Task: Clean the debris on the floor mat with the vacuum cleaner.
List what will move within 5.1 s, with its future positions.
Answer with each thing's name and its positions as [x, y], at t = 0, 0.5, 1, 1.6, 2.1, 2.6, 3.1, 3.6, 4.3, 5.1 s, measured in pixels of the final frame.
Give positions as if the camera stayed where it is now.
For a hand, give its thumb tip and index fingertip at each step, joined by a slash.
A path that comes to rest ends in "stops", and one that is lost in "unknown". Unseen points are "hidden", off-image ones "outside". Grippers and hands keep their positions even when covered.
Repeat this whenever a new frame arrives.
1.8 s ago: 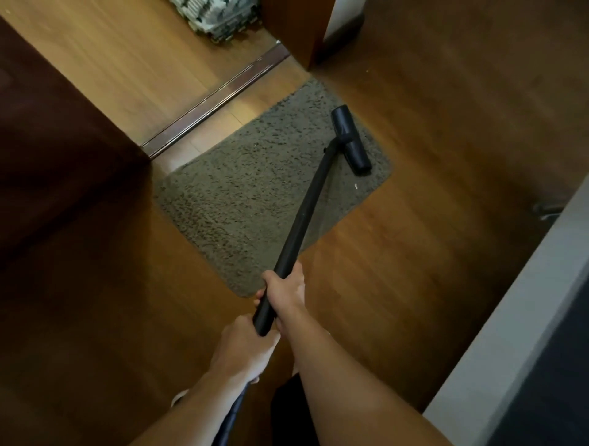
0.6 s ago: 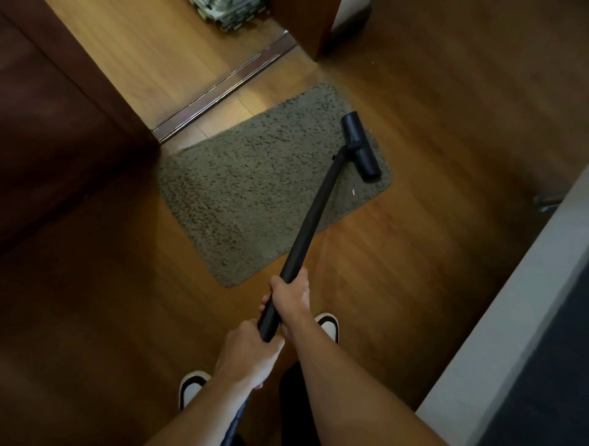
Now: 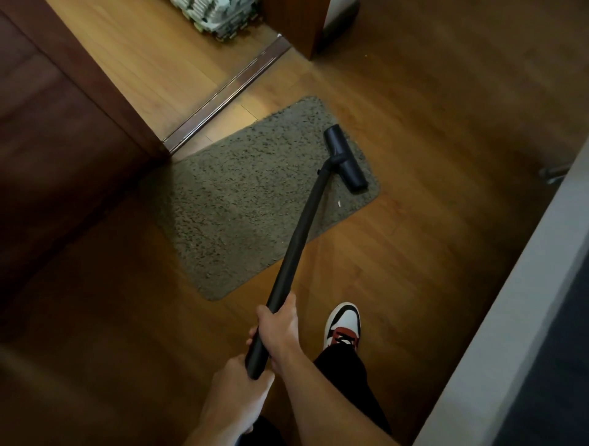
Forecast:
black vacuum wand with floor nozzle and hose: [294, 250] [298, 250] [296, 235] [269, 247] [260, 263] [282, 243] [285, 262] [249, 304] [212, 325] [297, 283]
left hand: [268, 371]/[262, 380] [272, 377]/[264, 389] [251, 367]/[247, 375] [200, 407]/[194, 392] [180, 414]/[178, 411] [222, 363]/[219, 366] [223, 397]/[218, 401] outside outside [251, 407]/[238, 422]
right hand: [259, 309]/[273, 294] [262, 312]/[274, 298] [248, 299]/[264, 288] [201, 327]/[228, 304] [194, 332]/[223, 309] [232, 298]/[252, 285] [229, 326]/[249, 310] [181, 382]/[213, 352] [149, 393]/[181, 366] [253, 330]/[270, 318]

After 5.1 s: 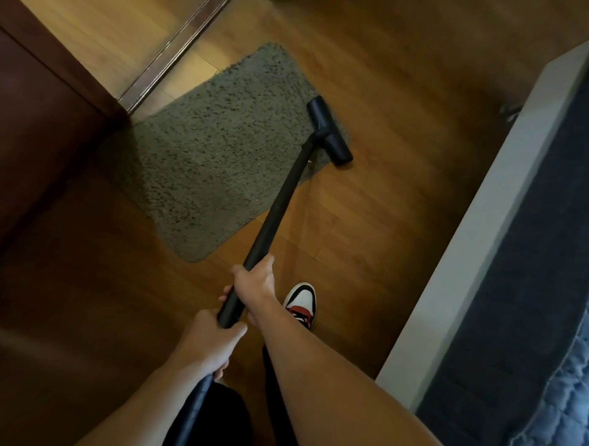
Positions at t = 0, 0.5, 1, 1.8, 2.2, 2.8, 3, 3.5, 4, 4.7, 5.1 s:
black vacuum wand with floor nozzle and hose: [272, 223] [217, 274] [170, 317] [228, 199] [252, 167] [168, 264] [127, 306] [117, 337] [209, 248] [265, 200] [200, 257]
left hand: [240, 332]/[229, 342] [168, 403]/[155, 415] outside [228, 307]/[222, 316] [264, 259]/[260, 268] [165, 389]/[153, 406] [124, 434]/outside outside [212, 353]/[212, 358] [270, 294]/[268, 298] [211, 367]/[210, 378]
right hand: [235, 270]/[251, 259] [174, 327]/[195, 310] [127, 381]/[157, 350] [209, 248]/[222, 235] [234, 212]/[247, 200] [151, 320]/[172, 295] [113, 356]/[136, 330] [105, 399]/[120, 368] [193, 302]/[206, 281] [249, 248]/[255, 237] [189, 306]/[199, 287]

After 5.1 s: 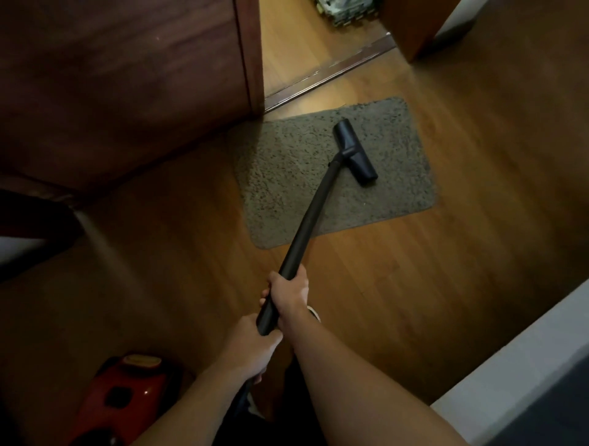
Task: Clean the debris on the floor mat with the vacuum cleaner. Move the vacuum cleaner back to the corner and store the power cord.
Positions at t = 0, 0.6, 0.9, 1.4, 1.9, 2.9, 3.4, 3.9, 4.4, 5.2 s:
black vacuum wand with floor nozzle and hose: [300, 241] [207, 314] [232, 319] [351, 269] [376, 248] [166, 351] [132, 365] [115, 397] [64, 445] [62, 418]
left hand: [277, 335]/[275, 343] [152, 438]/outside [191, 432]/[186, 438] [328, 361]/[324, 366] [357, 334]/[355, 340] [134, 430]/[131, 420] outside outside outside [146, 430]/[104, 425]
right hand: [271, 277]/[283, 266] [169, 358]/[190, 338] [194, 361]/[212, 343] [316, 304]/[327, 295] [344, 282]/[352, 275] [156, 378]/[173, 336] outside/[121, 420] [109, 439]/[113, 418] outside [70, 438]/[72, 422]

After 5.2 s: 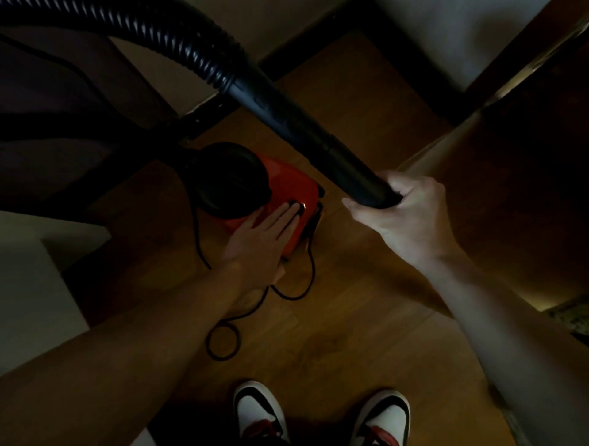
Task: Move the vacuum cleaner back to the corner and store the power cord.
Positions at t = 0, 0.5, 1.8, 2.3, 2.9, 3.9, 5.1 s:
black vacuum wand with floor nozzle and hose: [373, 190] [367, 194] outside hidden hidden hidden outside
black power cord with plug: [225, 326] [225, 326] [225, 326] [225, 326] [225, 326] hidden [71, 79]
right hand: [344, 204]/[359, 200] [339, 209]/[359, 209] outside unknown

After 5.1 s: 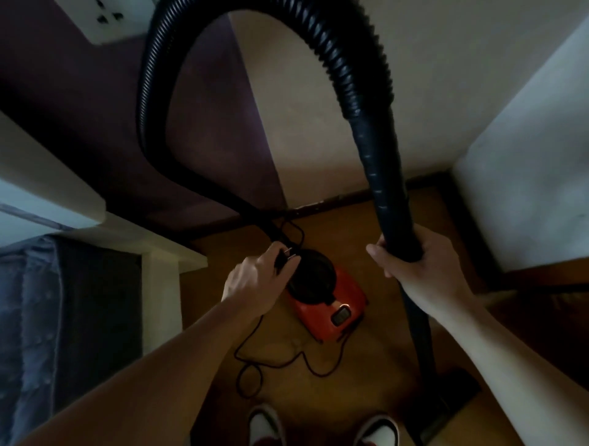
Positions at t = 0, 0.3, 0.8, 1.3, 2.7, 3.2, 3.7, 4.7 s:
black vacuum wand with floor nozzle and hose: [403, 244] [397, 245] [385, 238] [361, 239] [365, 257] [520, 245] hidden hidden
red canister vacuum cleaner: [322, 292] [322, 292] [322, 292] [324, 299] [319, 310] [351, 321] outside hidden
black power cord with plug: [283, 257] [287, 272] [249, 355] [246, 350] [250, 348] [252, 389] outside hidden
left hand: [296, 258]/[288, 252] [295, 267]/[295, 263] [302, 299]/[313, 279] [309, 289]/[315, 279] [316, 309]/[310, 301] [360, 329]/[355, 321] unknown
right hand: [369, 250]/[380, 257] [369, 249]/[377, 255] [358, 237]/[367, 243] [337, 237]/[342, 239] [339, 260]/[352, 261] [446, 253]/[484, 268] unknown

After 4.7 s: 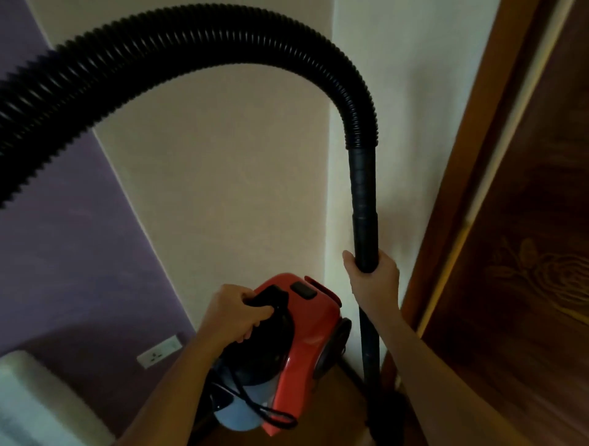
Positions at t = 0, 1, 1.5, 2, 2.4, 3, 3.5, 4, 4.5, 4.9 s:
black vacuum wand with floor nozzle and hose: [367, 257] outside hidden hidden hidden hidden hidden hidden hidden hidden
red canister vacuum cleaner: [276, 349] outside hidden hidden hidden hidden hidden hidden hidden hidden
black power cord with plug: [258, 406] outside outside hidden hidden hidden hidden hidden hidden hidden
left hand: [270, 311]/[258, 323] outside unknown
right hand: [344, 254]/[356, 267] outside unknown

